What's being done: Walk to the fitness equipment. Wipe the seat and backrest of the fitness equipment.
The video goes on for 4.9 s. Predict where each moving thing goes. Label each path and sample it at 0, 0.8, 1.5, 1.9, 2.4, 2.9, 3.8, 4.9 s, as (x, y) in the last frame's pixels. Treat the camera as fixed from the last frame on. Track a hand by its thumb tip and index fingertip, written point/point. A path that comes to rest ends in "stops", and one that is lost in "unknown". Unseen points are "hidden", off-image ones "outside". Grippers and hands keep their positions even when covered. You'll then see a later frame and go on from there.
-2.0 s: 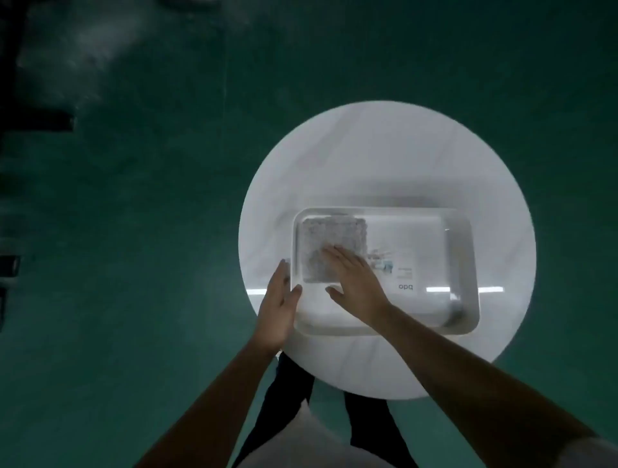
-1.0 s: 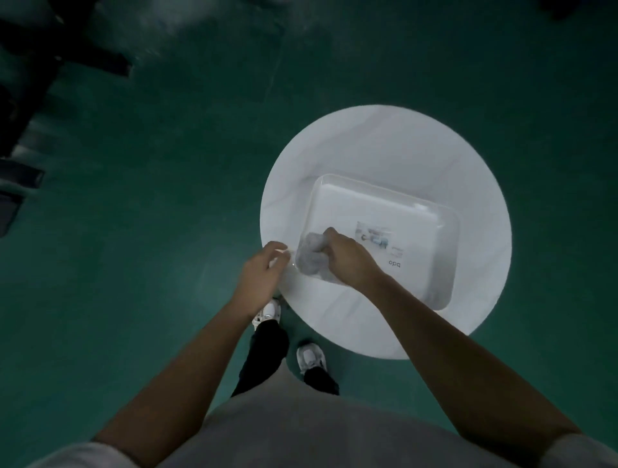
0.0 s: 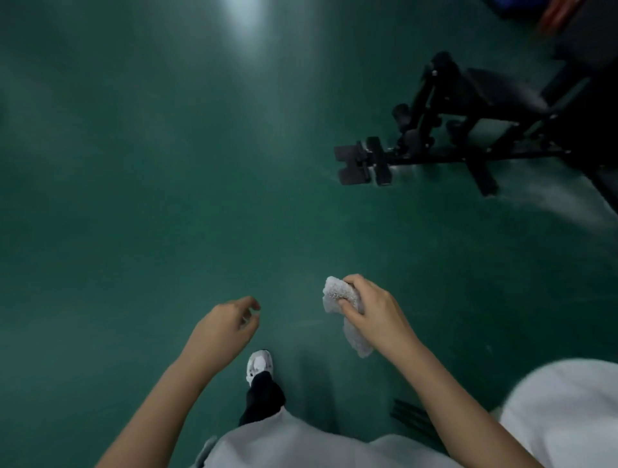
small light grey towel: (344, 305) (275, 136) (304, 42) (320, 24) (371, 8) (385, 32) (415, 66) (411, 72)
left hand: (257, 309)/(260, 303) (226, 143)/(230, 146) (269, 44)/(272, 49) outside/(303, 12) outside/(359, 4) (376, 25)/(376, 28) (419, 58)/(428, 56) (416, 61)/(424, 59)
right hand: (339, 296)/(340, 284) (272, 130)/(275, 127) (302, 41)/(305, 41) (318, 20)/(323, 25) (371, 5)/(376, 9) (385, 30)/(389, 34) (413, 64)/(416, 67) (412, 72)/(412, 67)

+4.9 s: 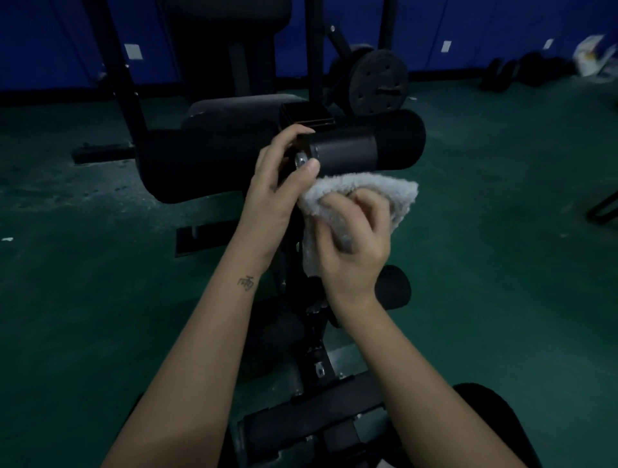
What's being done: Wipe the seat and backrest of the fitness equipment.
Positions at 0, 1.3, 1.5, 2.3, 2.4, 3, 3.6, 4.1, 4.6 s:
small light grey towel: (352, 201) (268, 322) (292, 294) (328, 292) (327, 282) (342, 267) (337, 280) (325, 310) (328, 324)
left hand: (323, 159)/(321, 131) (258, 290)/(241, 275) (292, 276)/(287, 264) (327, 258)/(314, 264) (326, 259)/(313, 266) (303, 287)/(308, 264) (302, 295)/(306, 264) (286, 302)/(295, 276) (266, 312)/(273, 300)
right hand: (325, 204)/(327, 190) (345, 261)/(352, 245) (326, 256)/(336, 241) (335, 261)/(339, 252) (332, 288)/(341, 271) (347, 272)/(357, 251) (323, 292)/(344, 272) (323, 323)/(336, 301) (327, 337)/(332, 325)

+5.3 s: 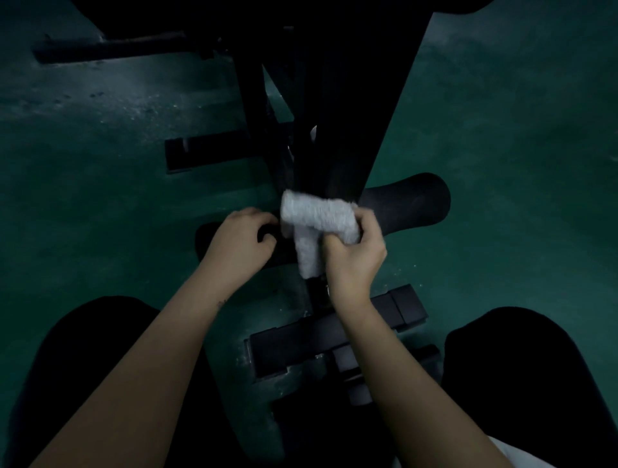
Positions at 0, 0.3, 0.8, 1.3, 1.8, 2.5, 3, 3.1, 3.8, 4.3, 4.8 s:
small light grey towel: (318, 222) (321, 220) (335, 248) (296, 239) (351, 247) (373, 221) (335, 271) (329, 274) (327, 275) (340, 290) (309, 300)
left hand: (268, 230)/(279, 214) (253, 234)/(275, 213) (249, 234)/(279, 217) (261, 232)/(279, 218) (281, 227)/(289, 213) (297, 255)/(291, 206) stops
right hand: (329, 230)/(335, 212) (325, 223)/(332, 206) (354, 260)/(349, 241) (275, 251)/(296, 226) (348, 256)/(359, 243) (367, 230)/(380, 213) (335, 278)/(351, 264) (323, 279)/(338, 271) (323, 281)/(337, 277) (344, 279)/(340, 280) (310, 308)/(323, 290)

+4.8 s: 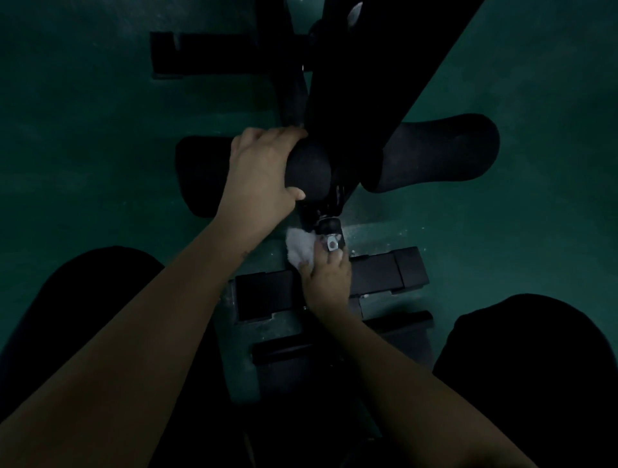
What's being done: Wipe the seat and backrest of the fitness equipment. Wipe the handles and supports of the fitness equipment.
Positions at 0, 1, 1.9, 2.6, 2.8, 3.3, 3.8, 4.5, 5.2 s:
small light grey towel: (305, 248) (342, 257) (397, 109) hidden hidden hidden hidden hidden hidden
left hand: (305, 190)/(300, 126) (306, 193)/(301, 130) (308, 157)/(311, 105) unknown
right hand: (306, 257)/(323, 240) (344, 270)/(364, 248) (421, 71)/(450, 70) unknown

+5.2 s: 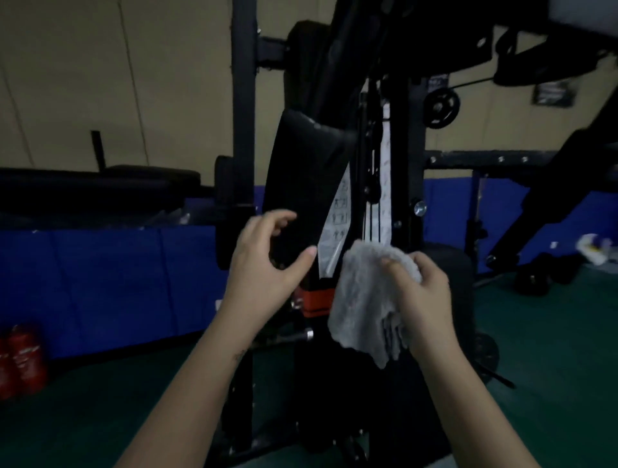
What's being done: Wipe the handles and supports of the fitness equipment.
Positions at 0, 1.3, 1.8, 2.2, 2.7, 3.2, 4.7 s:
small light grey towel: (370, 299) (350, 91) (360, 102) (299, 89) (358, 73) (315, 65) (371, 39)
left hand: (315, 246)/(300, 213) (320, 152)/(300, 86) (326, 155)/(298, 89) (316, 155)/(291, 85) (318, 156)/(289, 87) (304, 130)/(293, 88) (334, 42)/(332, 6)
right hand: (385, 257)/(397, 277) (357, 123)/(346, 79) (366, 134)/(354, 96) (292, 104)/(308, 102) (347, 73)/(384, 34) (310, 89)/(300, 57) outside

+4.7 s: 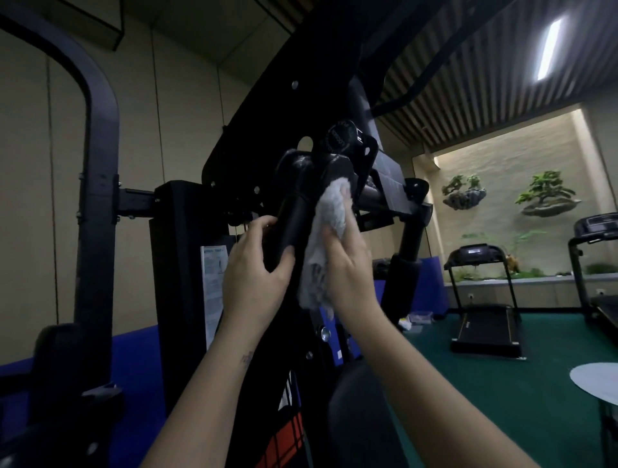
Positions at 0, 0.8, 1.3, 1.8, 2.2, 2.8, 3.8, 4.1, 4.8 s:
small light grey towel: (324, 241) (333, 135) (329, 143) (368, 163) (361, 150) (301, 217) (312, 244) (302, 277) (281, 303)
left hand: (290, 242)/(282, 215) (327, 131)/(331, 114) (328, 129)/(327, 155) (382, 155)/(359, 167) (363, 126)/(345, 153) (305, 219)/(297, 186) (282, 291)/(271, 247) (266, 296)/(266, 253) (255, 295)/(261, 255)
right hand: (323, 218)/(337, 187) (293, 260)/(312, 229) (292, 263)/(313, 230) (295, 261)/(312, 230) (298, 263)/(317, 230) (316, 258)/(313, 235) (316, 226)/(329, 210) (304, 298)/(300, 271) (285, 312)/(277, 289)

